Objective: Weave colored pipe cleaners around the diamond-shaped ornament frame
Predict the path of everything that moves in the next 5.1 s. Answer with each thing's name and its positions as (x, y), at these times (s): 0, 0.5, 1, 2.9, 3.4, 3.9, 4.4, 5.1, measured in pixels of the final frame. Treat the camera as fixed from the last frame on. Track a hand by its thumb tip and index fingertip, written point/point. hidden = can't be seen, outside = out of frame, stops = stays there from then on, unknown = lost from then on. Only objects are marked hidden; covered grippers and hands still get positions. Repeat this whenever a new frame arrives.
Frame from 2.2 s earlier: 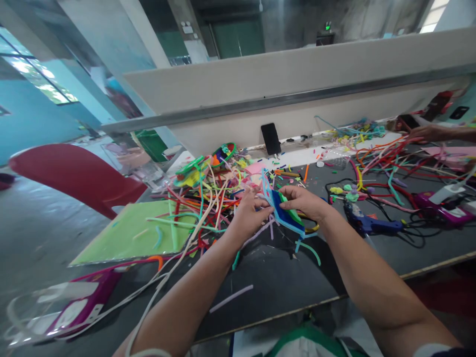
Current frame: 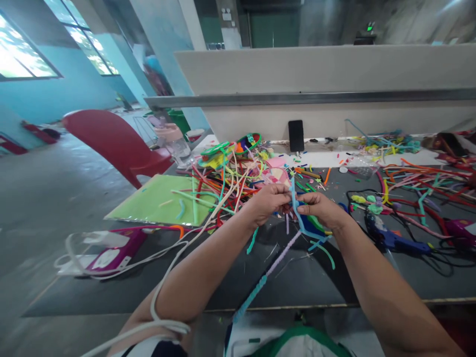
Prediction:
left hand: (297, 198)/(294, 201) (301, 207)/(299, 207) (300, 218)/(299, 216) (292, 204)/(286, 200) (295, 200)/(291, 199) (294, 198)/(289, 196) (297, 209)/(290, 193) (293, 211)/(290, 194)
right hand: (297, 211)/(293, 210) (297, 204)/(295, 203) (298, 199)/(301, 204) (294, 221)/(289, 207) (294, 221)/(287, 208) (293, 214)/(289, 211) (292, 216)/(290, 213) (300, 224)/(287, 205)

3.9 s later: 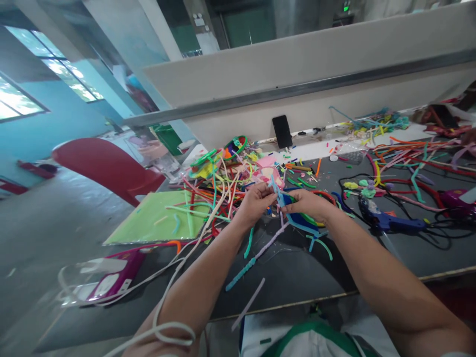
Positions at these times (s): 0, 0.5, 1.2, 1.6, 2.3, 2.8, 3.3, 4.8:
left hand: (280, 196)/(275, 195) (284, 207)/(277, 191) (281, 209)/(277, 193) (283, 204)/(277, 193) (282, 207)/(281, 205) (282, 203)/(280, 202) (283, 204)/(279, 207) (266, 187)/(261, 194)
right hand: (281, 212)/(278, 209) (281, 214)/(279, 212) (290, 221)/(276, 203) (288, 221)/(274, 203) (288, 220)/(276, 205) (288, 222)/(276, 207) (282, 203)/(284, 206) (276, 205)/(279, 207)

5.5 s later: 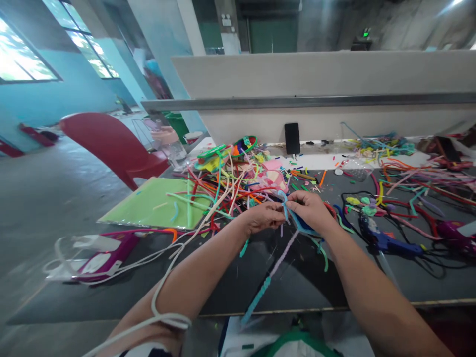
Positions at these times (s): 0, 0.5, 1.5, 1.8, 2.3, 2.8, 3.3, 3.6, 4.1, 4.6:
left hand: (289, 219)/(285, 217) (287, 202)/(285, 202) (288, 206)/(286, 204) (283, 205)/(286, 202) (283, 205)/(288, 203) (288, 205)/(284, 207) (288, 203)/(285, 201) (286, 197)/(283, 197) (290, 199)/(286, 197) (291, 201)/(290, 199)

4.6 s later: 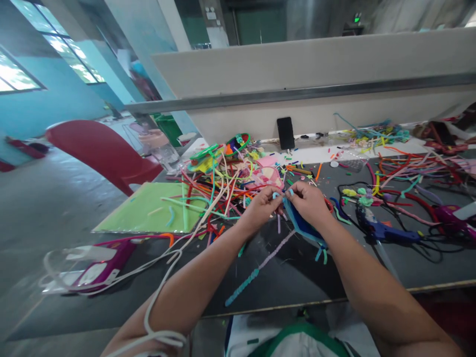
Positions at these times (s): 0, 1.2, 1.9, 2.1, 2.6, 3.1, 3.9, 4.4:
left hand: (285, 198)/(284, 196) (277, 193)/(276, 197) (275, 193)/(274, 195) (274, 192)/(273, 196) (275, 200)/(280, 192) (278, 204)/(282, 203) (276, 204)/(277, 204) (273, 206)/(277, 208)
right hand: (288, 194)/(290, 198) (283, 199)/(284, 205) (284, 200)/(284, 202) (284, 201)/(281, 202) (281, 205)/(279, 205) (281, 208)/(281, 211) (277, 206)/(276, 204) (279, 209)/(274, 212)

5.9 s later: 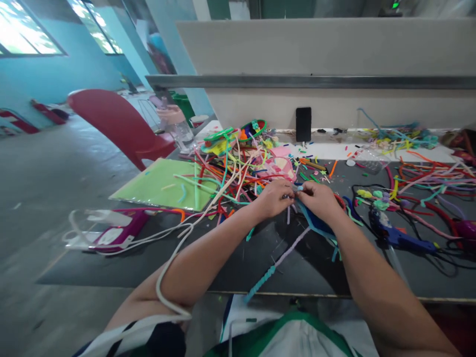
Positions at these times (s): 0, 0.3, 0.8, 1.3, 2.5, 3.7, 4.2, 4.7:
diamond-shaped pipe cleaner ornament: (313, 214) (317, 215) (315, 219) (299, 188) (286, 171) (281, 164) (285, 171) (284, 173)
left hand: (294, 202)/(293, 202) (297, 201)/(292, 205) (299, 204)/(292, 207) (279, 179)/(274, 181) (263, 165)/(259, 170) (252, 166)/(258, 170) (262, 166)/(260, 172) (262, 167)/(259, 172)
right hand: (298, 194)/(303, 199) (300, 194)/(304, 202) (300, 194)/(304, 200) (315, 187)/(310, 182) (314, 172)/(309, 179) outside unknown

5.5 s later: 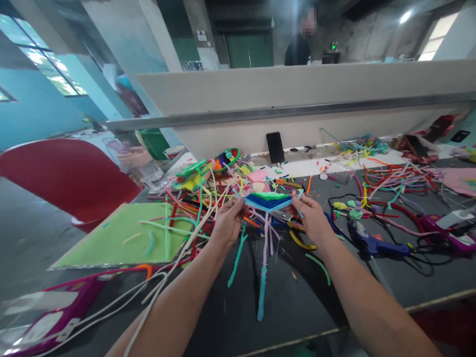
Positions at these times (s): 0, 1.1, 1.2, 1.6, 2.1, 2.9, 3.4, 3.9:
diamond-shaped pipe cleaner ornament: (268, 202) (271, 202) (273, 200) (272, 202) (269, 202) (272, 202) (271, 203) (281, 198)
left hand: (244, 201)/(243, 206) (233, 196)/(244, 198) (229, 196)/(242, 196) (244, 202)/(244, 201) (245, 202)/(239, 207) (227, 197)/(240, 200) (245, 201)/(243, 202) (271, 208)/(270, 213)
right hand: (293, 199)/(287, 199) (295, 200)/(293, 197) (296, 199)/(294, 197) (295, 201)/(294, 198) (310, 194)/(298, 204) (299, 200)/(299, 208) (297, 201)/(295, 207) (304, 196)/(299, 204)

